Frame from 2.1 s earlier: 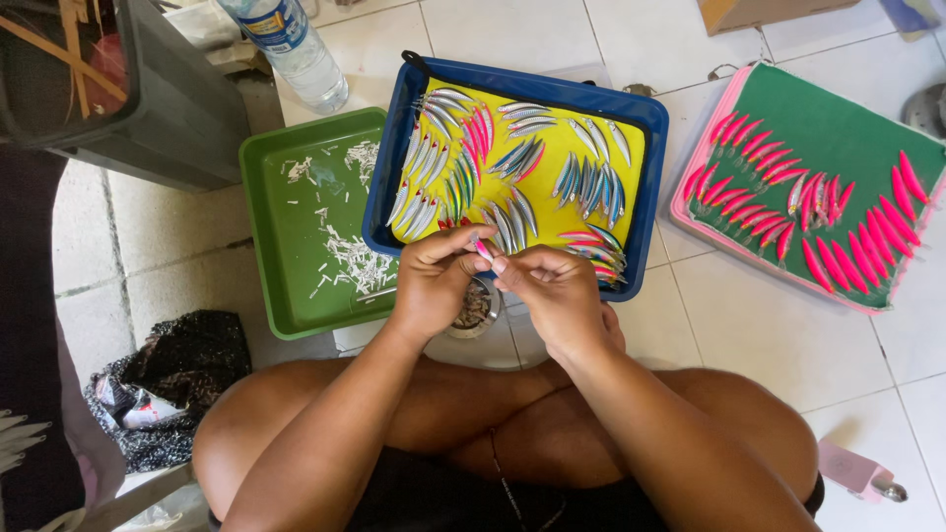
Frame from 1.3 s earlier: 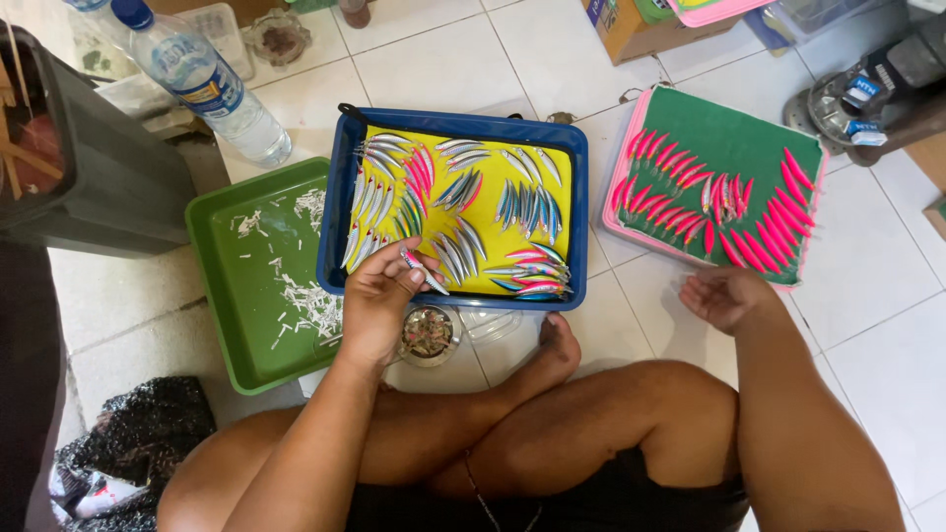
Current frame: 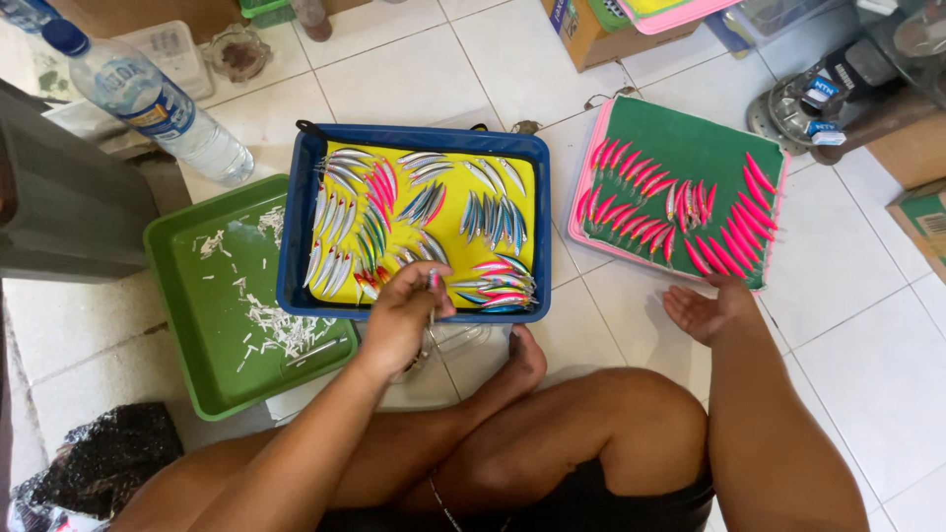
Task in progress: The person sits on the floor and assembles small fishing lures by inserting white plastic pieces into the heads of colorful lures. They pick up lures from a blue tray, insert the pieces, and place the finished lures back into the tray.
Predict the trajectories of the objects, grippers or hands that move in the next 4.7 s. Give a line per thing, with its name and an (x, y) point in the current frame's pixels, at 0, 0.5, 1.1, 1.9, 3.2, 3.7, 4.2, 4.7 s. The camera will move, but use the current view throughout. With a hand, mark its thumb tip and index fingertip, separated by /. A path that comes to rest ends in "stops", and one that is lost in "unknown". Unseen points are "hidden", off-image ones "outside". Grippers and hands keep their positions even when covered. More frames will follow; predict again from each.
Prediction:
pink tray with green cloth and pink lures: (680, 192) (683, 190) (687, 184) (656, 139) (691, 197) (698, 203) (753, 108) outside
blue and silver lure with pink throat: (433, 291) hidden hidden (577, 169) (394, 250) (244, 311) (268, 320) (307, 319)
left hand: (435, 290)/(448, 272) (598, 221)/(599, 214) (594, 201)/(587, 207) (595, 175)/(597, 161) (422, 249)/(430, 242) (276, 307)/(293, 304) (300, 310)/(308, 303) (323, 323)/(332, 308)
right hand: (709, 276)/(684, 290) (773, 263)/(764, 273) (756, 254)/(754, 243) (719, 217)/(714, 207) (740, 275)/(727, 252) (734, 289)/(728, 259) (796, 230)/(799, 183) (737, 34)/(735, 2)

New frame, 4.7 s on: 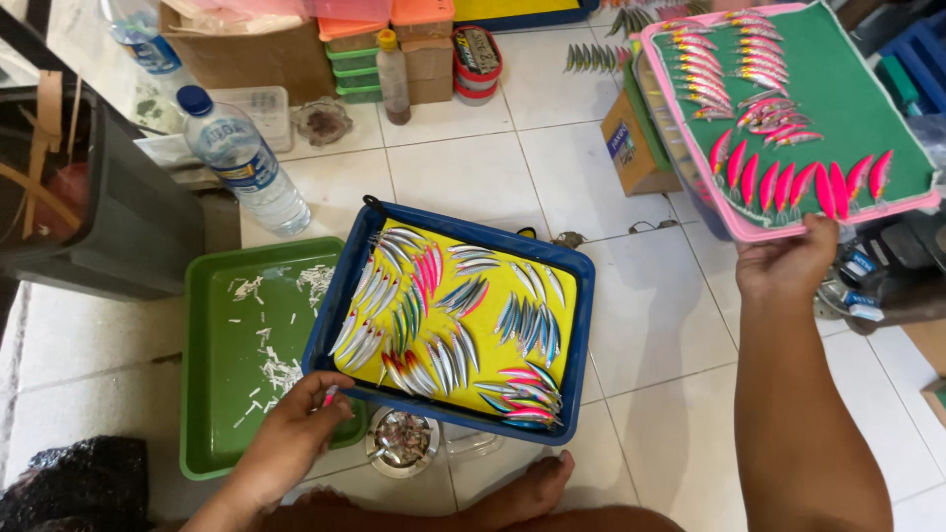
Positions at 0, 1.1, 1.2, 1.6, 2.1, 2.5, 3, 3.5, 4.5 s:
pink tray with green cloth and pink lures: (783, 118) (716, 45) (715, 51) (724, 159) stops
blue and silver lure with pink throat: (328, 398) (348, 406) (349, 405) (346, 407) (395, 379) (432, 386) (441, 390) (449, 370) hidden
left hand: (343, 406)/(355, 389) (358, 410)/(372, 401) (355, 413)/(372, 402) (344, 411)/(365, 414) (397, 398)/(399, 368) (424, 386)/(432, 371) (437, 385)/(445, 372) (447, 384)/(444, 369) (322, 332)/(320, 318)
right hand: (802, 213)/(801, 185) (801, 110)/(744, 134) (802, 120)/(744, 140) (767, 177)/(742, 183) (547, 369)/(540, 350) (459, 397)/(448, 389) (443, 398)/(439, 397) (463, 376)/(461, 362) (486, 295)/(496, 278)

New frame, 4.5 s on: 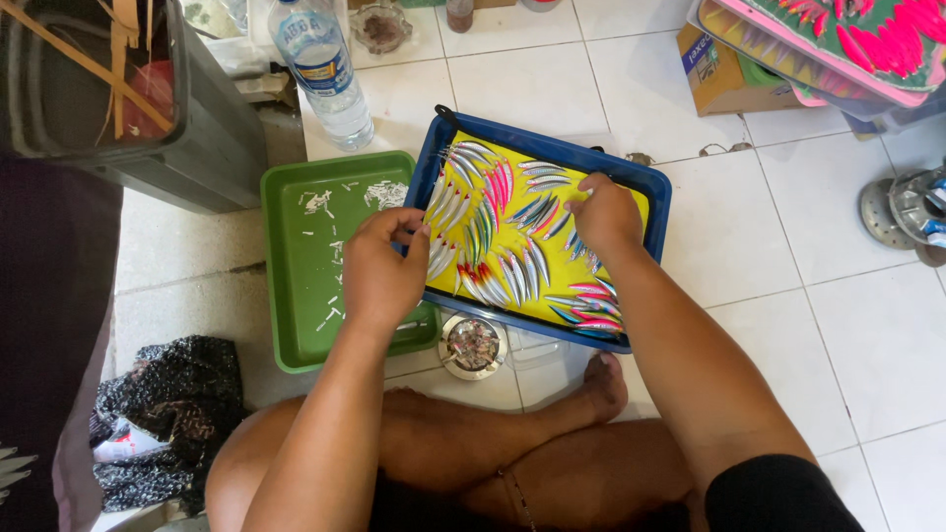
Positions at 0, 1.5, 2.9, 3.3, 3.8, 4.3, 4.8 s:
blue and silver lure with pink throat: hidden (568, 284) (526, 307) (528, 308) (531, 309) stops
left hand: (422, 233)/(419, 220) (380, 304)/(378, 305) (522, 302)/(521, 300) (527, 305)/(526, 304) (530, 310)/(529, 301) (530, 312)/(527, 305) (536, 317)/(531, 310)
right hand: (568, 207)/(577, 192) (567, 283)/(568, 272) (519, 311)/(519, 300) (536, 311)/(525, 307) (531, 312)/(530, 309) (543, 312)/(530, 310) (541, 312)/(535, 315)

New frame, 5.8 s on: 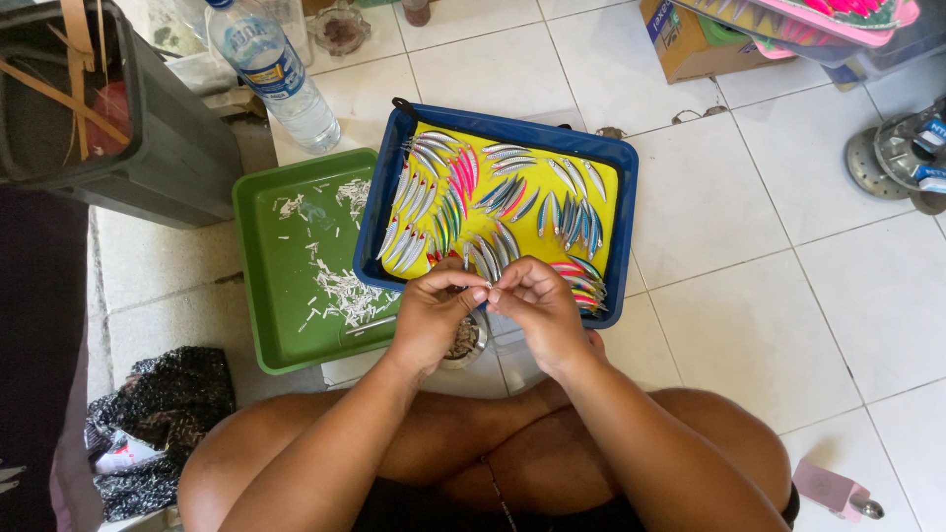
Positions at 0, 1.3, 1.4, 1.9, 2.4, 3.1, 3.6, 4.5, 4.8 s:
blue and silver lure with pink throat: (486, 293) hidden hidden hidden hidden (472, 290) (476, 306) (454, 265) (466, 273)
small white plastic piece: (466, 266) hidden hidden (423, 260) (438, 264) hidden hidden hidden hidden
left hand: (490, 291)/(487, 283) (482, 291)/(481, 286) (485, 295)/(480, 288) (425, 253)/(421, 247) (455, 268)/(452, 261) (477, 287)/(474, 282) (486, 300)/(486, 293) (458, 266)/(429, 209) (460, 271)/(463, 255)
right hand: (489, 293)/(500, 286) (492, 288)/(479, 291) (492, 288)/(479, 293) (467, 347)/(469, 350) (464, 350)/(458, 353) (491, 287)/(473, 286) (486, 307)/(479, 300) (491, 287)/(494, 275) (485, 282)/(489, 277)

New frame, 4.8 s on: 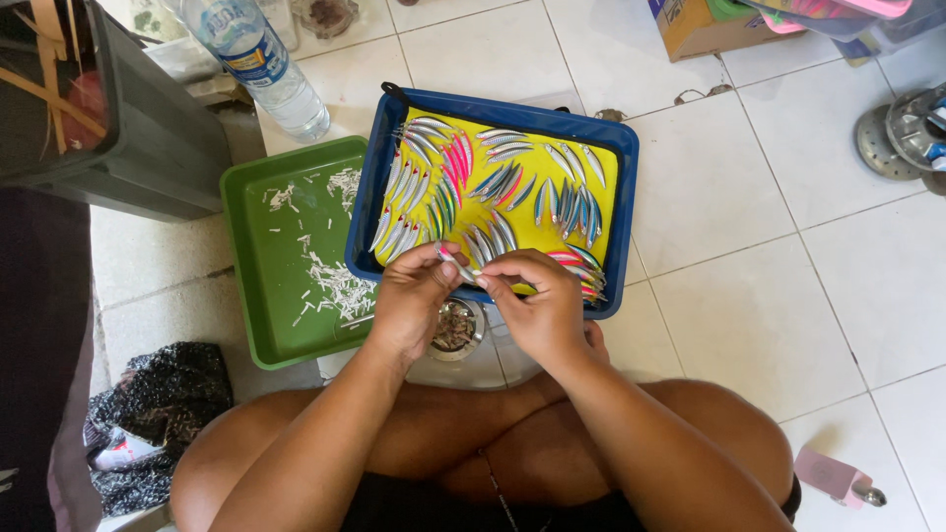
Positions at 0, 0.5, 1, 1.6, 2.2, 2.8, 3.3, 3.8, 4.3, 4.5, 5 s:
left hand: (454, 264)/(456, 246) (470, 271)/(470, 258) (471, 271)/(473, 255) (477, 275)/(476, 250) (475, 274)/(472, 247) (466, 267)/(467, 252) (465, 266)/(465, 257) (470, 280)/(469, 273) stops
right hand: (478, 276)/(482, 270) (484, 272)/(479, 272) (486, 271)/(481, 273) (488, 271)/(482, 273) (489, 272)/(479, 272) (479, 273)/(471, 273) (481, 278)/(477, 269) (470, 284)/(475, 284) stops

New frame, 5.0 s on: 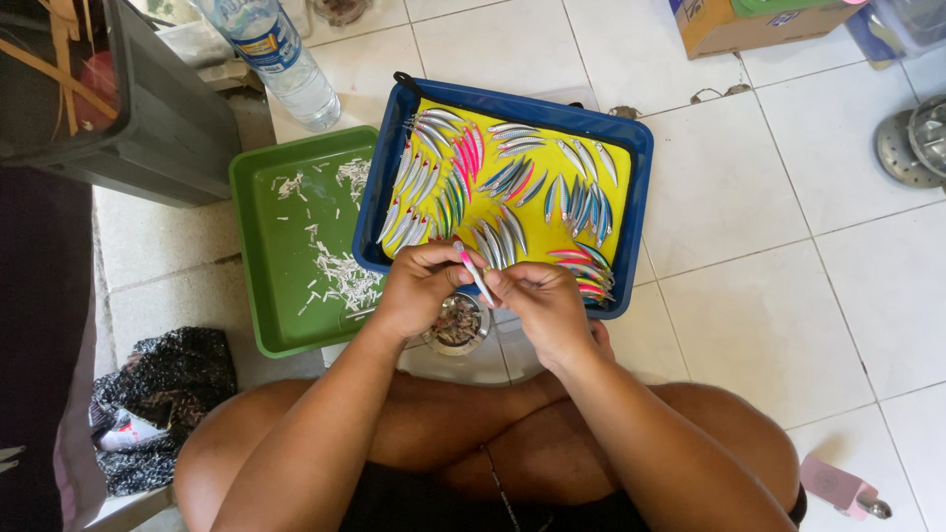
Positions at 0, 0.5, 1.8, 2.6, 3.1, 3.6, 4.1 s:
blue and silver lure with pink throat: (475, 275) (476, 284) hidden (536, 186) stops
blue striped lure: hidden hidden hidden (588, 234) (574, 226) (558, 247) (512, 245)
left hand: (477, 277)/(480, 268) (478, 284)/(476, 277) (398, 224)/(403, 214) (343, 272)/(343, 276) (362, 286)/(355, 286) (327, 286)/(325, 291) (376, 242)/(379, 232)
right hand: (483, 273)/(486, 285) (480, 283)/(480, 273) (538, 180)/(548, 165) (621, 237)/(613, 218) (608, 223)/(603, 216) (583, 230)/(576, 221) (518, 270)/(521, 245)

